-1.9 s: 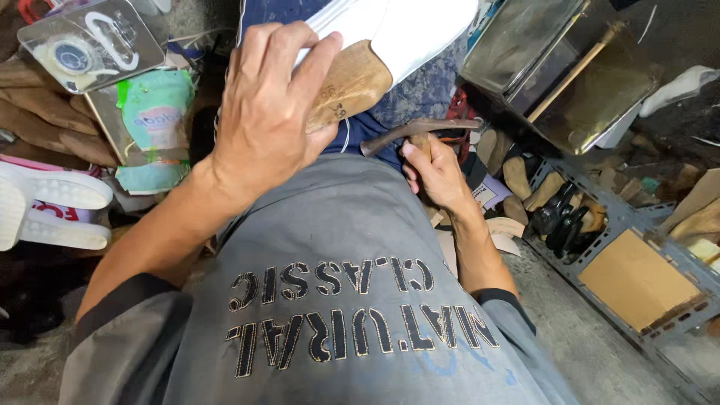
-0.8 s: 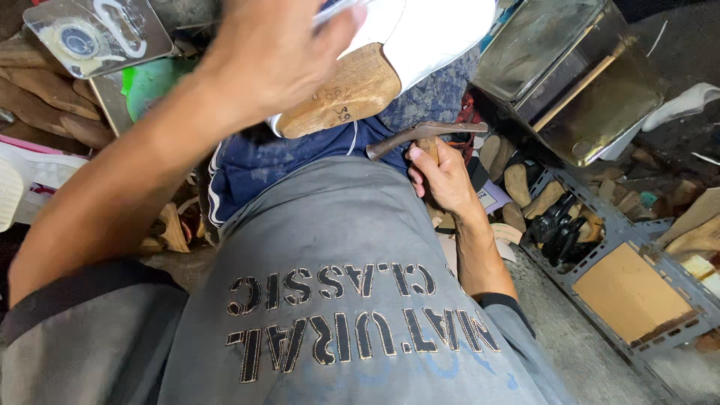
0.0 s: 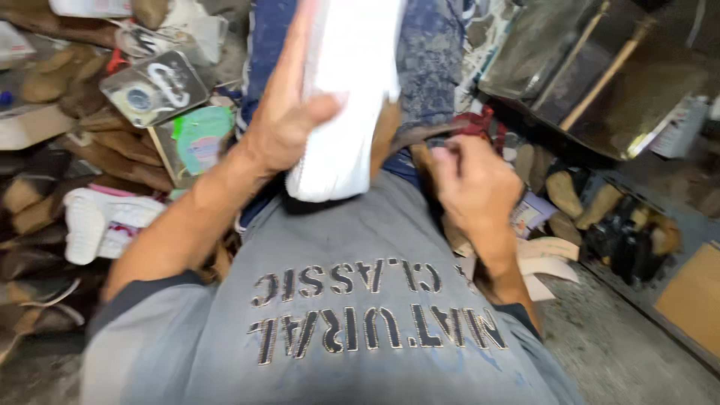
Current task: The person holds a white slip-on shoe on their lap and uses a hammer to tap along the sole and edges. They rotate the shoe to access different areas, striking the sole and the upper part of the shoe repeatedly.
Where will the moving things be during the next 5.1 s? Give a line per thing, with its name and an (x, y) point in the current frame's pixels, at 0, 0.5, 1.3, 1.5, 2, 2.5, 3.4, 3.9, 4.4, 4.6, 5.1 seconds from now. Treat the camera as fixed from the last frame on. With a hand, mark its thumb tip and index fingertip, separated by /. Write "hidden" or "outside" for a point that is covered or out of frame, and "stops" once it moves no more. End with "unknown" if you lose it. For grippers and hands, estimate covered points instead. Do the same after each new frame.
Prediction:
white slip-on shoe on a wooden last: (351, 84) (331, 118) (356, 118) (357, 112) (330, 123) (328, 106) (348, 63) (360, 81) (355, 79) stops
cobbler's hammer with wooden handle: (421, 144) (421, 144) (421, 144) (421, 144) (421, 144) (486, 143) (508, 110) (500, 121) (429, 115) (421, 120) (456, 126)
left hand: (346, 115)/(318, 8) (298, 163)/(315, 111) (344, 182)/(264, 79) (368, 186)/(270, 67) (299, 151)/(302, 99) (320, 140)/(299, 74) (350, 123)/(307, 51) (328, 95)/(330, 60) (329, 98)/(334, 67) (328, 100)/(335, 70) (326, 100)/(330, 72)
right hand: (439, 156)/(450, 157) (415, 208)/(428, 144) (404, 174)/(465, 158) (408, 176)/(426, 157) (571, 142)/(590, 121) (466, 165)/(485, 163) (469, 132)/(459, 140) (465, 130)/(439, 148) (418, 129)/(427, 126) (416, 139)/(423, 129) (435, 137)/(428, 151)

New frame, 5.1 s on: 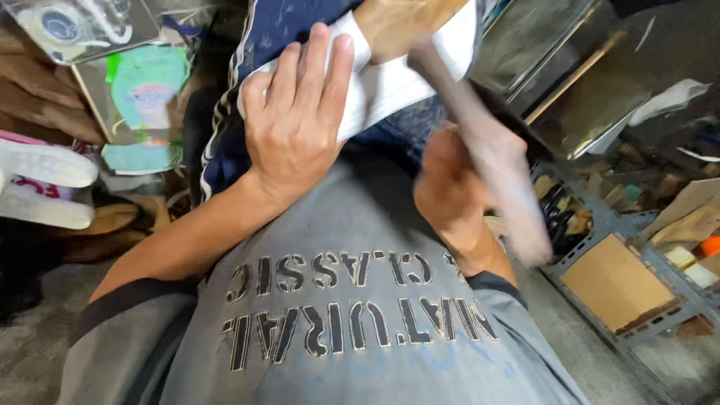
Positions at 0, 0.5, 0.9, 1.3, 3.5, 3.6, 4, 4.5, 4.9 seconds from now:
white slip-on shoe on a wooden last: (366, 68) (362, 69) (366, 64) (368, 64) (394, 24) (384, 28) (371, 62) (375, 61) (382, 62)
cobbler's hammer with wooden handle: (484, 144) (487, 133) (450, 114) (519, 111) (603, 81) (623, 82) (606, 110) (569, 23) (636, 52)
left hand: (332, 85)/(341, 51) (332, 86)/(343, 45) (331, 80)/(334, 37) (329, 85)/(334, 35) (399, 32)/outside (378, 38)/outside (368, 89)/(340, 41) (372, 107)/(331, 49) (370, 113)/(334, 55)
right hand: (446, 142)/(435, 155) (438, 133)/(435, 106) (431, 124)/(396, 90) (452, 111)/(446, 79) (548, 81)/(518, 106) (559, 95)/(528, 105) (535, 124)/(498, 129) (504, 49)/(497, 97) (528, 23)/(511, 70)

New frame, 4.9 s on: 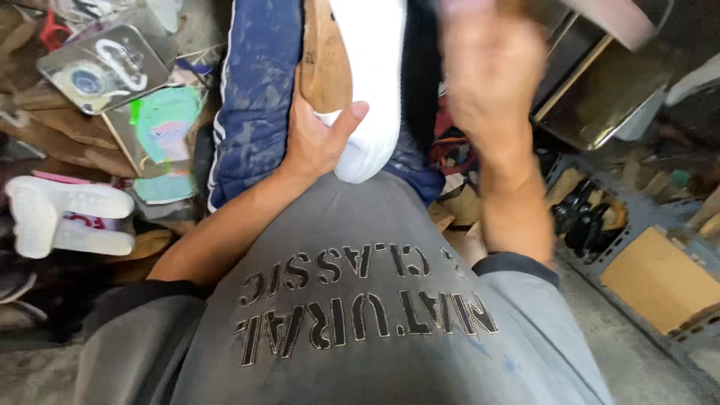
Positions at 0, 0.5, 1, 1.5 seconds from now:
white slip-on shoe on a wooden last: (360, 65) (358, 67) (348, 58) (367, 33)
cobbler's hammer with wooden handle: (574, 9) (548, 81) (477, 103) (490, 20)
left hand: (354, 113)/(317, 66) (355, 112)/(308, 64) (321, 67)/(302, 35) (356, 44)/(339, 7)
right hand: (475, 2)/(472, 50) (476, 111)/(461, 109) (450, 121)/(435, 152) (471, 42)/(452, 83)

